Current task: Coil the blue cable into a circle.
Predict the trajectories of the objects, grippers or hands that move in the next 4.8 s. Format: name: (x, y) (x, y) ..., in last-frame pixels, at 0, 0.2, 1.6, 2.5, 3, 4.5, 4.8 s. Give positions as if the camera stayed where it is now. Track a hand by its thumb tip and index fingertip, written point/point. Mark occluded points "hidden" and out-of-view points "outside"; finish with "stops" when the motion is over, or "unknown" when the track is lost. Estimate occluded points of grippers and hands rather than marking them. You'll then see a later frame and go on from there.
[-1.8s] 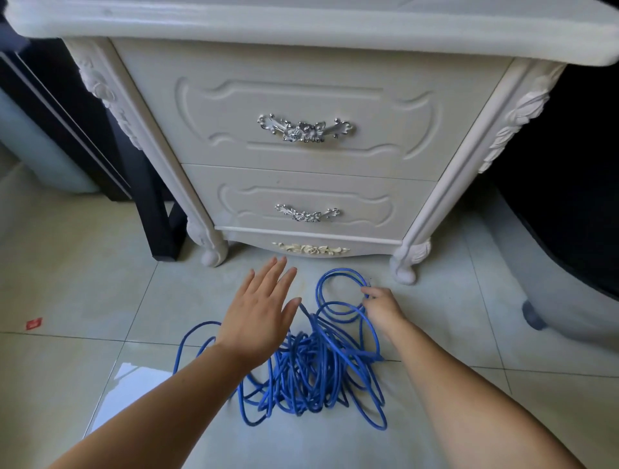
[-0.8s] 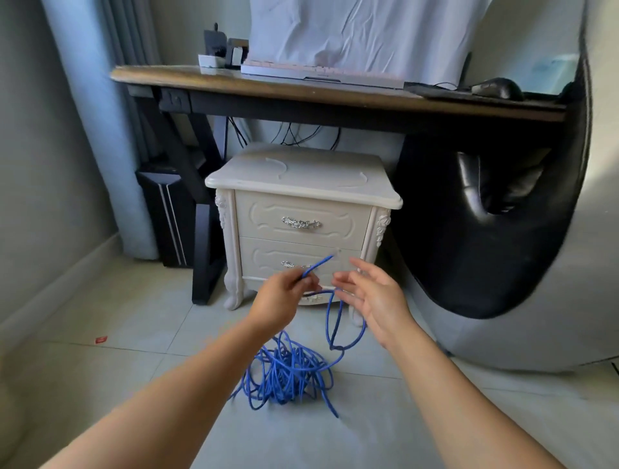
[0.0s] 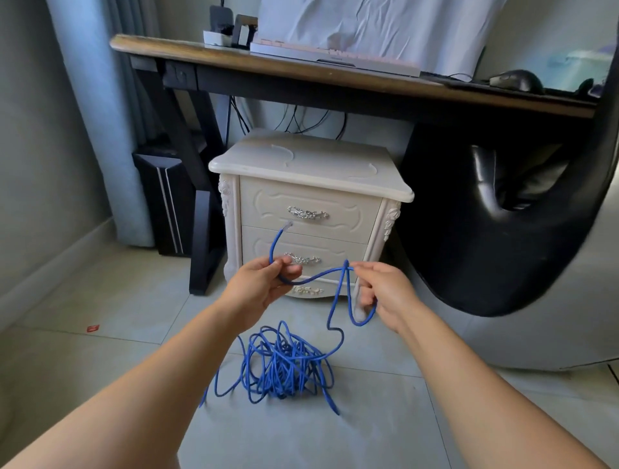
blue network cable: (286, 358) (290, 352) (295, 346) stops
left hand: (280, 261)/(292, 262) (308, 273)/(316, 273) (333, 243)/(338, 240) (288, 233)/(297, 236) (318, 238)/(316, 261) (291, 213)/(298, 228) (300, 219)/(317, 233)
right hand: (355, 270)/(350, 268) (354, 247)/(350, 242) (349, 234)/(343, 233) (334, 235)/(326, 236) (309, 249)/(307, 224) (333, 241)/(329, 244) (339, 231)/(328, 233)

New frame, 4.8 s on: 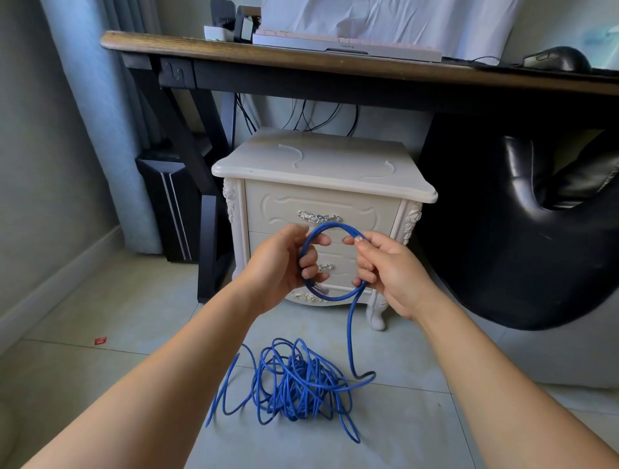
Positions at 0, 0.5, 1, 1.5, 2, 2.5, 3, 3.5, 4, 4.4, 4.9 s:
blue network cable: (302, 377) (300, 378) (300, 379) (300, 382) (294, 380) (288, 376) (293, 381) (291, 376) (297, 362) (296, 368) (298, 363)
left hand: (310, 229)/(330, 245) (318, 221)/(315, 246) (300, 224)/(308, 240) (330, 240)/(325, 263) (286, 218)/(291, 237) (301, 223)/(302, 242) (321, 234)/(324, 256) (308, 226)/(306, 250) (311, 240)/(318, 260) (321, 229)/(315, 253) (283, 213)/(284, 240)
right hand: (355, 241)/(343, 244) (338, 247)/(336, 260) (352, 237)/(344, 244) (332, 246)/(326, 253) (334, 275)/(331, 262) (343, 242)/(336, 238) (339, 250)/(325, 249) (337, 262)/(330, 270) (340, 237)/(336, 252) (323, 250)/(315, 256) (346, 243)/(334, 245)

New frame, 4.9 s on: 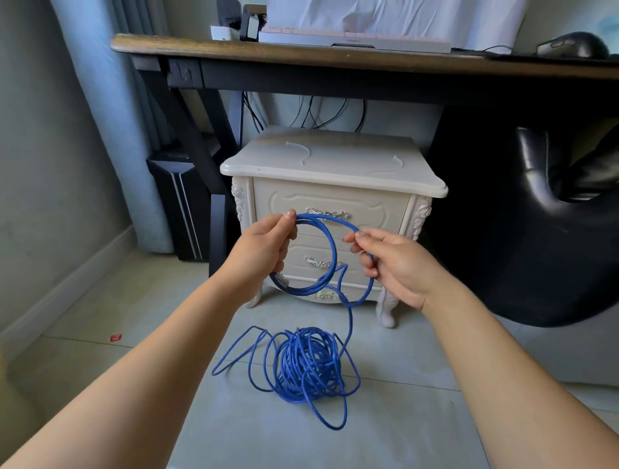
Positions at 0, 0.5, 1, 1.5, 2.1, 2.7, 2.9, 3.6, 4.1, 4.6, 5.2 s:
blue network cable: (308, 358) (308, 374) (307, 374) (315, 367) (315, 360) (317, 355) (318, 355) (349, 393) (351, 394) (351, 390) (348, 388)
left hand: (291, 209)/(292, 236) (281, 205)/(289, 231) (314, 292)/(341, 280) (321, 300)/(315, 304) (325, 296)/(344, 301) (335, 279)/(336, 259) (325, 270)/(322, 281) (305, 228)/(313, 245) (291, 223)/(305, 235) (337, 240)/(341, 259) (308, 219)/(311, 240)
right hand: (354, 239)/(342, 241) (339, 236)/(324, 240) (361, 234)/(344, 237) (385, 238)/(370, 247) (354, 290)/(341, 302) (332, 281)/(330, 286) (340, 280)/(336, 285) (367, 230)/(351, 235) (348, 248)/(345, 246) (357, 251)/(342, 247) (363, 259)/(347, 258)

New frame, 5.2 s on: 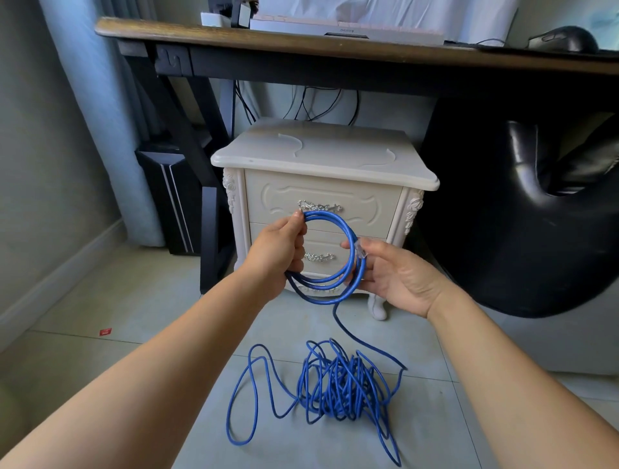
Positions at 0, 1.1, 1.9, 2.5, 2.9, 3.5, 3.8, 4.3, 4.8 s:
blue network cable: (339, 377) (336, 372) (335, 374) (327, 370) stops
left hand: (299, 210)/(302, 231) (305, 216)/(309, 235) (340, 243)/(333, 270) (314, 227)/(328, 232) (325, 249)/(339, 240) (330, 242)/(327, 251) (326, 235)/(326, 254) (337, 238)/(328, 262) (305, 198)/(312, 224)
right hand: (354, 250)/(338, 250) (356, 233)/(349, 239) (335, 252)/(322, 240) (360, 231)/(354, 241) (359, 230)/(355, 237) (337, 250)/(327, 228) (343, 249)/(330, 231) (329, 252)/(326, 230) (346, 245)/(342, 247)

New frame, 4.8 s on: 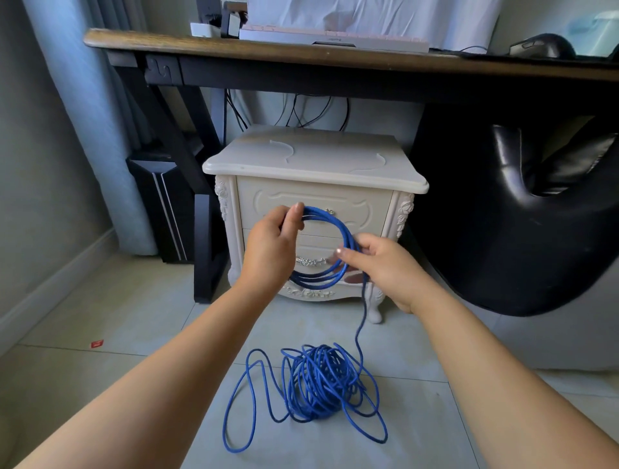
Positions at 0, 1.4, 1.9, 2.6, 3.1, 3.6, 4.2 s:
blue network cable: (323, 375) (324, 382) (321, 395) (324, 396) (321, 393) (318, 391) (323, 392)
left hand: (295, 203)/(303, 229) (289, 200)/(281, 230) (292, 215)/(297, 240) (319, 235)/(313, 261) (297, 223)/(292, 248) (296, 219)/(294, 248) (312, 250)/(308, 261)
right hand: (338, 249)/(334, 251) (332, 234)/(328, 239) (340, 234)/(331, 239) (323, 252)/(322, 239) (343, 267)/(316, 266) (325, 267)/(317, 257) (331, 249)/(328, 258)

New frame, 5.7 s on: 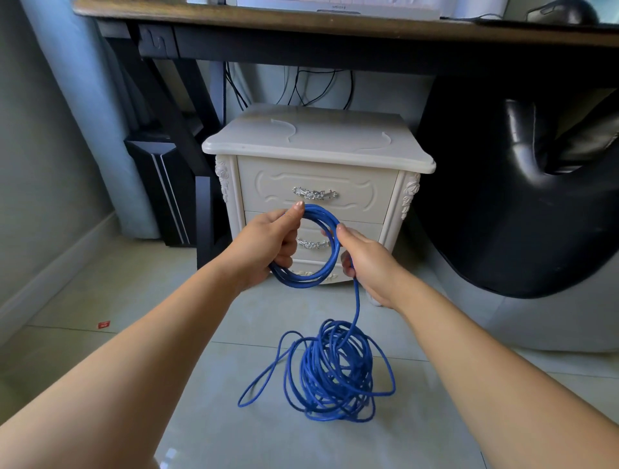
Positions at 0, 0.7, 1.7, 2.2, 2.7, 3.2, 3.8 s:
blue network cable: (335, 362) (332, 351) (320, 312) (337, 335) (318, 313) (342, 322) (328, 312)
left hand: (303, 204)/(286, 229) (328, 229)/(313, 247) (298, 189)/(307, 219) (333, 221)/(331, 235) (314, 193)/(307, 213) (298, 181)/(295, 202) (297, 195)/(308, 237)
right hand: (336, 226)/(318, 232) (317, 238)/(325, 244) (342, 208)/(338, 212) (327, 224)/(328, 211) (343, 229)/(342, 233) (325, 214)/(328, 212) (365, 196)/(361, 208)

